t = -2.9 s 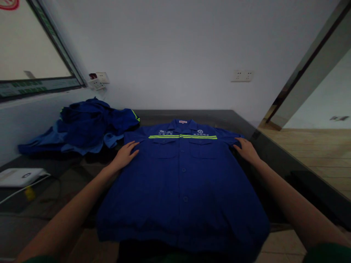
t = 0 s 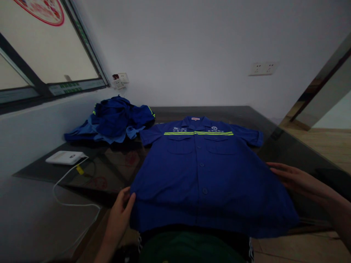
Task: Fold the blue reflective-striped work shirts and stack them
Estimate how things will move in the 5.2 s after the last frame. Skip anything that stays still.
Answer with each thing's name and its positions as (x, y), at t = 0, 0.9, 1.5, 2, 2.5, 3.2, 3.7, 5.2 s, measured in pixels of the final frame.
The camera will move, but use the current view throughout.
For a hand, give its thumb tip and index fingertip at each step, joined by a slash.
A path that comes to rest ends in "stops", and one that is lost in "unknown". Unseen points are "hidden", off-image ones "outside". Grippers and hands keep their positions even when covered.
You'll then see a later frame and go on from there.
left hand: (137, 193)/(135, 188) (134, 184)/(136, 191) (142, 165)/(142, 168) (143, 162)/(141, 158) (161, 146)/(162, 140) (143, 136)/(144, 135) (151, 143)/(150, 143) (155, 134)/(154, 135)

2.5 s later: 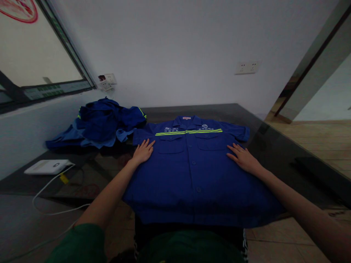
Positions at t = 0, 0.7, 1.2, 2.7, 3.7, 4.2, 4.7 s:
blue work shirt with reflective stripe: (193, 159) (193, 159) (190, 159) (188, 159) (208, 162) (207, 164) (204, 163)
left hand: (153, 148)/(154, 142) (134, 140)/(135, 138) (143, 146)/(141, 146) (146, 137)/(145, 137) (186, 138)/(186, 138) (187, 147)/(188, 145) (158, 216)/(169, 208)
right hand: (227, 155)/(227, 147) (173, 167)/(169, 164) unknown

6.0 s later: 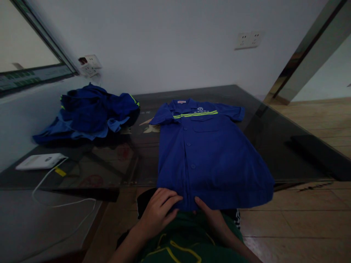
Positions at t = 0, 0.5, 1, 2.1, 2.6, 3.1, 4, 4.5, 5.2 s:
blue work shirt with reflective stripe: (200, 146) (200, 146) (200, 146) (200, 147) (203, 141) (202, 134) (197, 147) (197, 146) (196, 149)
left hand: (176, 205)/(182, 199) (176, 208)/(190, 204) (173, 210)/(188, 203) (172, 202)/(170, 194) (175, 209)/(173, 198) unknown

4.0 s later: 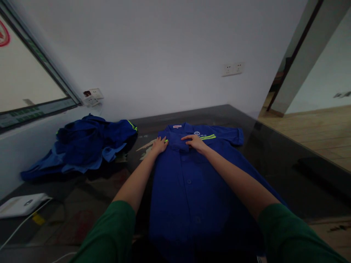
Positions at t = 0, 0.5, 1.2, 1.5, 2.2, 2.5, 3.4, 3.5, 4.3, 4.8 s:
blue work shirt with reflective stripe: (197, 174) (198, 173) (196, 178) (196, 179) (194, 179) (194, 179) (194, 180) (194, 180) (195, 180) (197, 181)
left hand: (168, 141)/(165, 137) (168, 136)/(167, 132) (170, 149)/(173, 143) (166, 152)/(171, 144) (171, 153)/(174, 147) (170, 152)/(170, 143) (171, 153)/(175, 147) (171, 153)/(174, 147) (177, 152)/(179, 150) (178, 149)/(179, 151)
right hand: (186, 144)/(181, 140) (181, 147)/(179, 140) (186, 145)/(184, 140) (183, 153)/(176, 148) (178, 151)/(175, 149) (178, 152)/(175, 150) (177, 150)/(176, 149) (176, 149)/(175, 148) (181, 158)/(179, 148) (182, 160)/(180, 157)

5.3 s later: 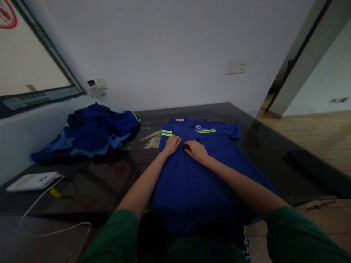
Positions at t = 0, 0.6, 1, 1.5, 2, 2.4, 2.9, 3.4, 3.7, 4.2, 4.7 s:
left hand: (180, 139)/(180, 142) (182, 142)/(181, 136) (181, 142)/(182, 136) (183, 132)/(181, 128) (172, 128)/(174, 124) (171, 137)/(169, 133) (171, 137)/(170, 133) (179, 141)/(180, 138) (182, 142)/(180, 137) (181, 142)/(179, 136) (177, 138)/(178, 134)
right hand: (185, 150)/(184, 146) (185, 148)/(182, 147) (182, 154)/(180, 150) (183, 154)/(180, 151) (186, 151)/(180, 147) (179, 151)/(177, 144) (180, 152)/(178, 145) (180, 152)/(178, 144) (200, 148)/(198, 147) (241, 132)/(244, 130) unknown

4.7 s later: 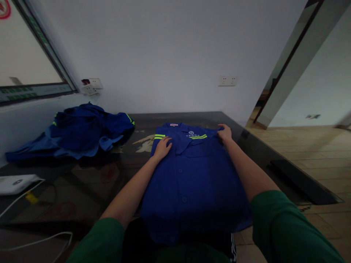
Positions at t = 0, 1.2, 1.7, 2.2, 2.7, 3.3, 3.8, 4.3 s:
blue work shirt with reflective stripe: hidden (183, 171) (182, 171) (175, 169) stops
left hand: (171, 143)/(172, 139) (175, 141)/(173, 134) (173, 133)/(173, 125) (166, 135)/(166, 127) (168, 153)/(168, 148) (182, 210)/(183, 182) (188, 223)/(190, 206) (190, 235)/(197, 228)

